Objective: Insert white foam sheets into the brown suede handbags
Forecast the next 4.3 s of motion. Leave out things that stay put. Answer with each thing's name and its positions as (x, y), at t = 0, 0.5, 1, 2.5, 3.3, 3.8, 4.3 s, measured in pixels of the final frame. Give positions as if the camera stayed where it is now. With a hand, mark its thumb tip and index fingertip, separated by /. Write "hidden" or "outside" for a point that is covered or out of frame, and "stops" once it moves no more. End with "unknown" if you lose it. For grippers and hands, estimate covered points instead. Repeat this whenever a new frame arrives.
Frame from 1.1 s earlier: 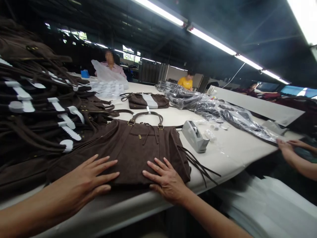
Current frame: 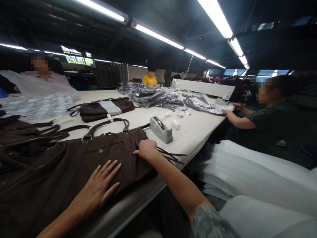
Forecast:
brown suede handbag: (87, 169) (93, 167) (103, 159) (98, 160) (93, 168) (96, 176) (96, 178)
left hand: (117, 183)/(121, 165) (125, 159)/(127, 162) (138, 137)/(138, 137) (149, 148)/(145, 135) (152, 152)/(149, 140) (119, 146)/(125, 139) (28, 196)/(26, 195)
right hand: (135, 149)/(141, 147) (140, 152)/(139, 153) (143, 145)/(138, 146) (145, 140)/(145, 140) (150, 176)/(144, 171) (142, 167)/(144, 172) (144, 170)/(139, 179)

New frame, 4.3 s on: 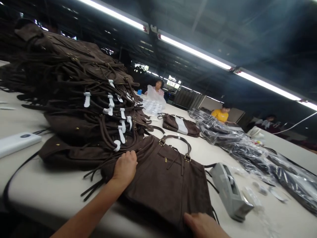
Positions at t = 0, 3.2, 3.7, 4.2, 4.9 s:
brown suede handbag: (161, 185) (147, 179) (144, 178) (148, 178) (150, 175)
left hand: (134, 161)/(133, 159) (113, 176)/(110, 187) unknown
right hand: (198, 225)/(188, 229) (139, 156)/(143, 155) (132, 141)/(135, 142) (135, 141)/(135, 133) (167, 196)/(164, 181)

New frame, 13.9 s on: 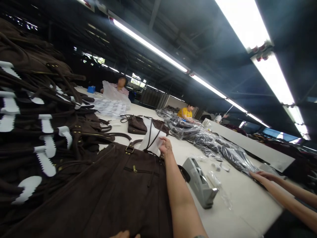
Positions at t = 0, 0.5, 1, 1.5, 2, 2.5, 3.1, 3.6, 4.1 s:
brown suede handbag: hidden (121, 200) (120, 201) (117, 200) (115, 203) stops
white foam sheet: (153, 140) (160, 131) outside outside (144, 234) (142, 212) (141, 209) (139, 216) (140, 206)
right hand: (157, 136)/(159, 137) (160, 142)/(160, 142) (156, 181)/(152, 173) outside (162, 206)/(164, 227) (154, 184)/(157, 196) (154, 187)/(156, 200) (150, 178)/(153, 179) (145, 140)/(148, 142)

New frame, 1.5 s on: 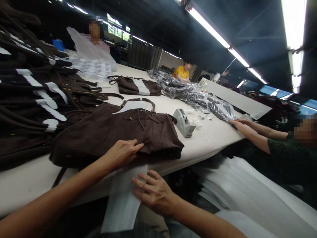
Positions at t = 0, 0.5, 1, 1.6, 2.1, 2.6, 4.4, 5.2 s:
white foam sheet: (125, 193) (137, 137) (138, 136) (138, 136) (137, 139) (140, 141) (134, 138) (133, 142)
left hand: (135, 152)/(143, 146) (133, 155)/(139, 152) (136, 140)/(134, 136) (127, 135)/(129, 132) (137, 160)/(145, 138) unknown
right hand: (140, 195)/(132, 192) (148, 126)/(150, 136) (146, 124)/(149, 131) (147, 126)/(148, 132) (143, 121)/(146, 122) (136, 97)/(139, 99) (144, 138)/(140, 130) (143, 134)/(143, 128)

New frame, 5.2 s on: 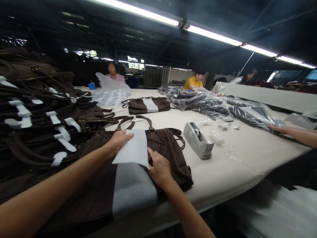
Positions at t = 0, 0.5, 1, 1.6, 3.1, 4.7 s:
white foam sheet: (133, 172) (133, 175) (133, 170) (132, 171) (133, 168) (141, 168)
left hand: (137, 135)/(134, 134) (136, 132)/(136, 131) (135, 153)/(133, 151) (125, 158)/(122, 162) (134, 164)/(130, 161) (132, 158)/(131, 153)
right hand: (145, 161)/(145, 152) (132, 167)/(136, 175) (137, 150)/(134, 155) (142, 148)/(140, 159) (139, 156)/(141, 161) (151, 129)/(150, 128)

